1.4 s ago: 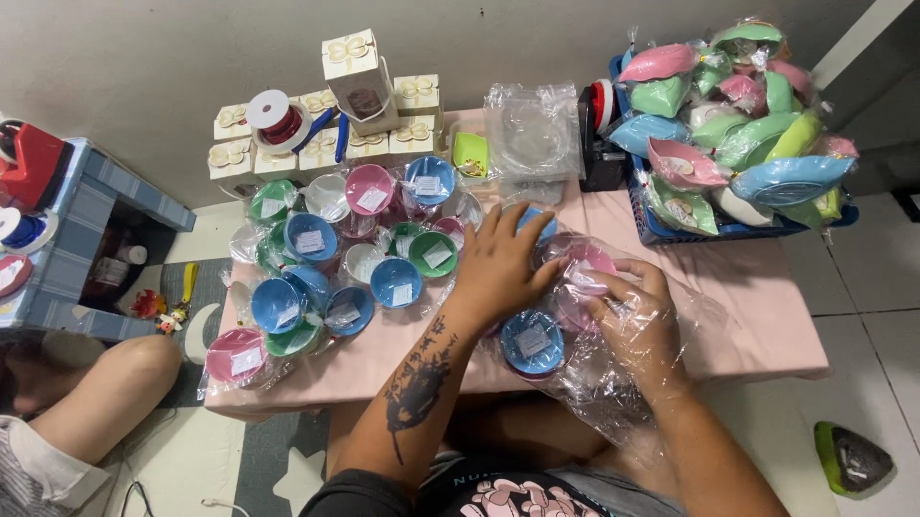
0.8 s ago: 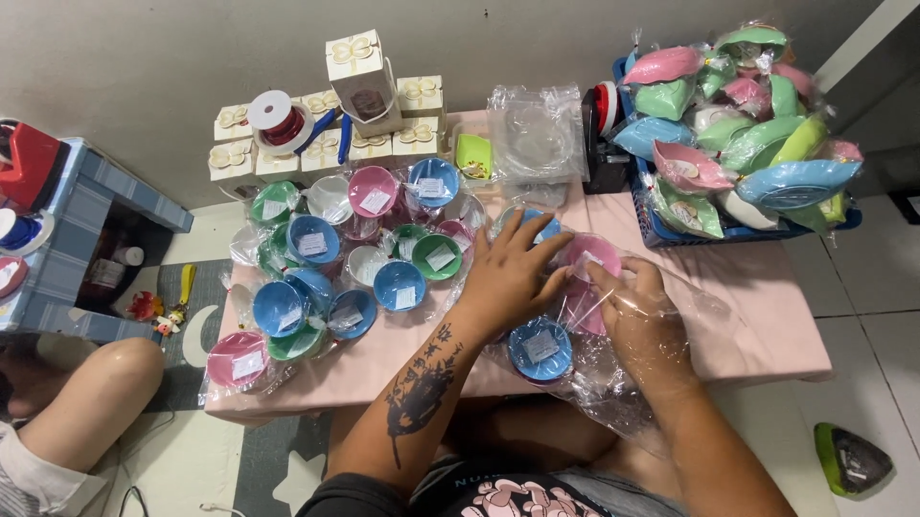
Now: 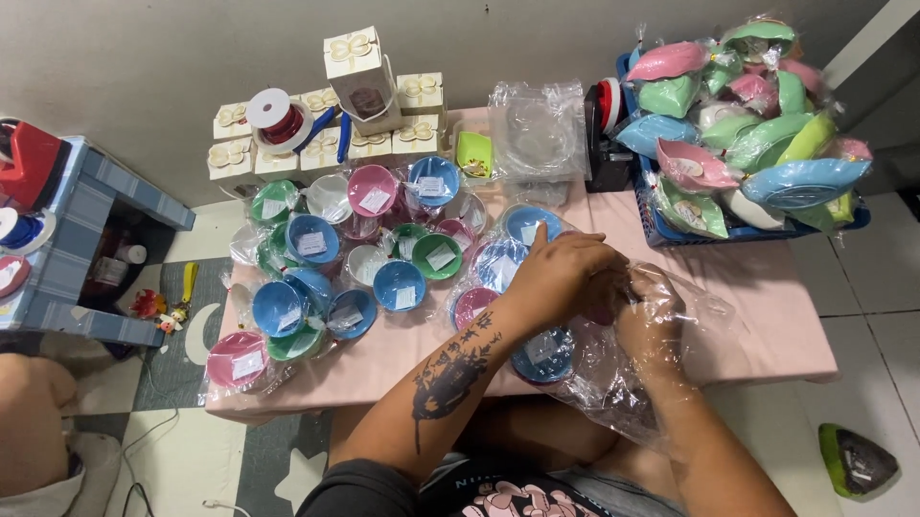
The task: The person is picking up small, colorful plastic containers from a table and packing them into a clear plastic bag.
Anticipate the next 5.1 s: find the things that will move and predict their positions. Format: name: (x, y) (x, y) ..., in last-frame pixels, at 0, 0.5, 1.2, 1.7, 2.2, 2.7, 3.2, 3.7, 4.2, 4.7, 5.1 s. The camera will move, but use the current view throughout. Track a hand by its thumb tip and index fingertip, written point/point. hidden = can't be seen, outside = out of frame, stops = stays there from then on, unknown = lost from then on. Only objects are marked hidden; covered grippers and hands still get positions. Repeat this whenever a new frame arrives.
blue plastic bowl: (400, 286) (400, 286) (400, 286) (400, 286) (400, 286) (400, 286) (400, 286) (400, 286) (400, 286) (436, 344) (534, 435)
left hand: (613, 284)/(622, 274) (567, 278)/(565, 235) (565, 277)/(564, 240) (570, 270)/(566, 237) (560, 310)/(574, 275) (556, 308)/(570, 276) (562, 304)/(572, 264) (418, 352)/(398, 314) (404, 326)/(400, 293) (413, 377)/(423, 362) (500, 443)/(508, 438)
right hand: (605, 286)/(615, 271) (582, 289)/(584, 285) (585, 284)/(580, 252) (593, 343)/(584, 330) (585, 342)/(578, 320) (588, 339)/(566, 316) (600, 346)/(586, 302) (729, 390)/(720, 369) (703, 413)/(693, 391) (709, 412)/(712, 395) (659, 466)/(690, 431)

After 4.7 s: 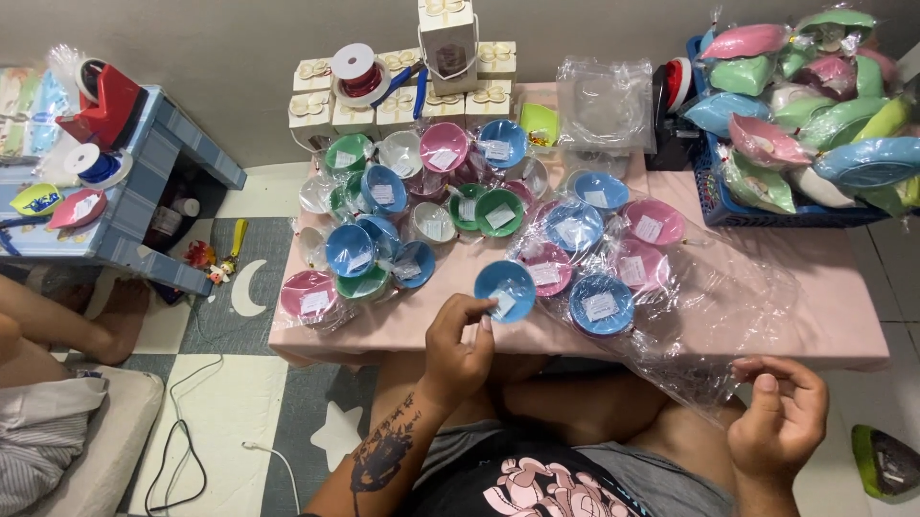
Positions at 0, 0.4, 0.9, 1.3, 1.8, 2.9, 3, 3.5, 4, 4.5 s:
blue plastic bowl: (505, 290) (600, 377) (636, 417) (798, 372) (683, 331) (665, 335) stops
stack of pink and white bowls: (309, 296) (309, 296) (309, 296) (309, 296) (309, 296) (309, 296) (309, 296) (309, 296) (292, 303) (303, 296)
left hand: (483, 318)/(493, 305) (567, 381)/(574, 379) (606, 404)/(612, 407) (544, 311)/(552, 288) (564, 324)/(554, 262) (560, 317)/(550, 274) (528, 306)/(520, 274) (444, 333)/(428, 300) (311, 328)/(264, 307) (349, 311)/(293, 288)
right hand: (765, 378)/(769, 363) (719, 418)/(754, 386) (665, 451)/(668, 420) (853, 407)/(842, 404) (728, 352)/(716, 342) (788, 378)/(772, 367) (795, 387)/(776, 379) (742, 404)/(717, 391) (612, 424)/(590, 417) (592, 406)/(562, 404)

